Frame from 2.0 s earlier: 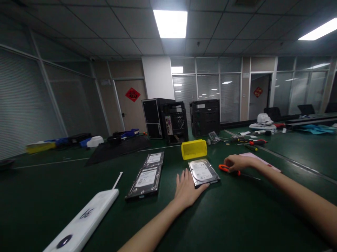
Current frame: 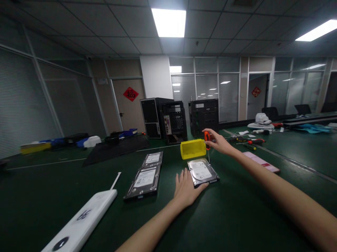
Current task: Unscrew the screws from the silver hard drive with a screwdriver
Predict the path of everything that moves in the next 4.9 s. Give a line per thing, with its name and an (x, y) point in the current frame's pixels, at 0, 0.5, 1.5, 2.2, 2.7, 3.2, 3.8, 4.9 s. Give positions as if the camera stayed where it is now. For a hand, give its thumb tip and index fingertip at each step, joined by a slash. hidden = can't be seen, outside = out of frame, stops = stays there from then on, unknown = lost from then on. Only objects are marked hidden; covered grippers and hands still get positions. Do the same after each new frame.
right hand: (208, 143)/(204, 132) (206, 144)/(204, 133) (207, 138)/(206, 135) (207, 135)/(204, 135) (203, 137)/(206, 137) (208, 132)/(204, 135) (204, 135)/(204, 135) (205, 134)/(203, 134)

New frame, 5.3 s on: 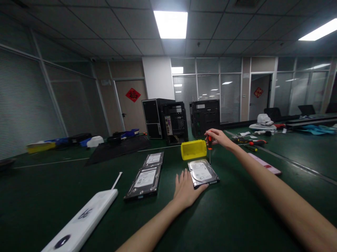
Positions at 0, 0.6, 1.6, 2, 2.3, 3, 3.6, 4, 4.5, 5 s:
orange and black screwdriver: (210, 147) (209, 147) (209, 147) (209, 147) (212, 146) (232, 177) (242, 194) stops
right hand: (209, 133)/(206, 135) (204, 136)/(204, 137) (204, 139)/(206, 137) (206, 136)/(207, 137) (209, 138)/(209, 131) (221, 165)/(221, 165) (221, 172)/(213, 166) (220, 174)/(211, 166) stops

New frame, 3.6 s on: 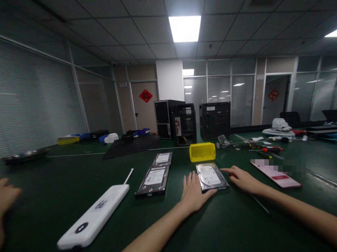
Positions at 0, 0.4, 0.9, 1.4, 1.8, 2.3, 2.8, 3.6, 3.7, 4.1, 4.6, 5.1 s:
right hand: (231, 176)/(222, 169) (229, 178)/(220, 169) (229, 179)/(220, 169) (229, 180)/(220, 169) (228, 180)/(220, 169) (229, 179)/(220, 167) (229, 180)/(220, 169) (229, 180)/(222, 168) (229, 180)/(222, 168) (229, 181)/(222, 171) (229, 182)/(222, 174) (228, 184)/(224, 180)

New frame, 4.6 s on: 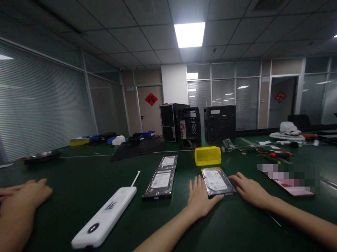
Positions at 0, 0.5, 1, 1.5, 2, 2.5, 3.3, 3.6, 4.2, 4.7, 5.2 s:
orange and black screwdriver: (266, 211) (266, 211) hidden hidden hidden (238, 187) (228, 183) (227, 183) (227, 185) (226, 186) (224, 186)
right hand: (236, 187)/(228, 179) (235, 189)/(231, 185) (216, 157)/(215, 158) (209, 159)/(210, 157) (209, 161)/(208, 160) (212, 187)/(210, 186) (214, 189)/(210, 188) stops

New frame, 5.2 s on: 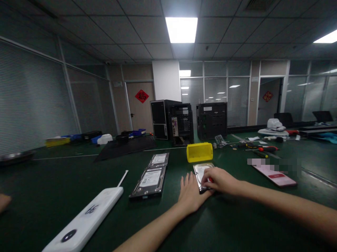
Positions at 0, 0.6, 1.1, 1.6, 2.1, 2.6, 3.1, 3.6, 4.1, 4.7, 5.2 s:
orange and black screwdriver: (215, 182) (212, 170) (209, 158) (203, 161) stops
right hand: (206, 186)/(203, 186) (206, 187)/(202, 187) (206, 143)/(196, 135) (200, 148)/(193, 139) (199, 150)/(190, 142) (193, 151)/(193, 148) (194, 150)/(193, 147) (196, 150)/(194, 147) (195, 151)/(193, 148) (193, 151)/(191, 149) (196, 152)/(198, 151)

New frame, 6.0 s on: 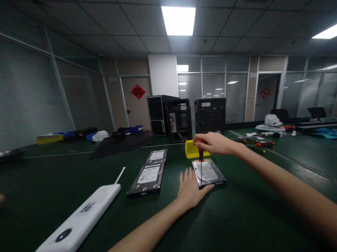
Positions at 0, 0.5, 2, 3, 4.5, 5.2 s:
orange and black screwdriver: (201, 157) (200, 158) (225, 152) (236, 163) (244, 167) (244, 167)
right hand: (199, 146)/(196, 145) (197, 147)/(195, 146) (232, 138)/(232, 146) (243, 158)/(243, 162) (245, 155)/(243, 162) (244, 155)/(242, 162)

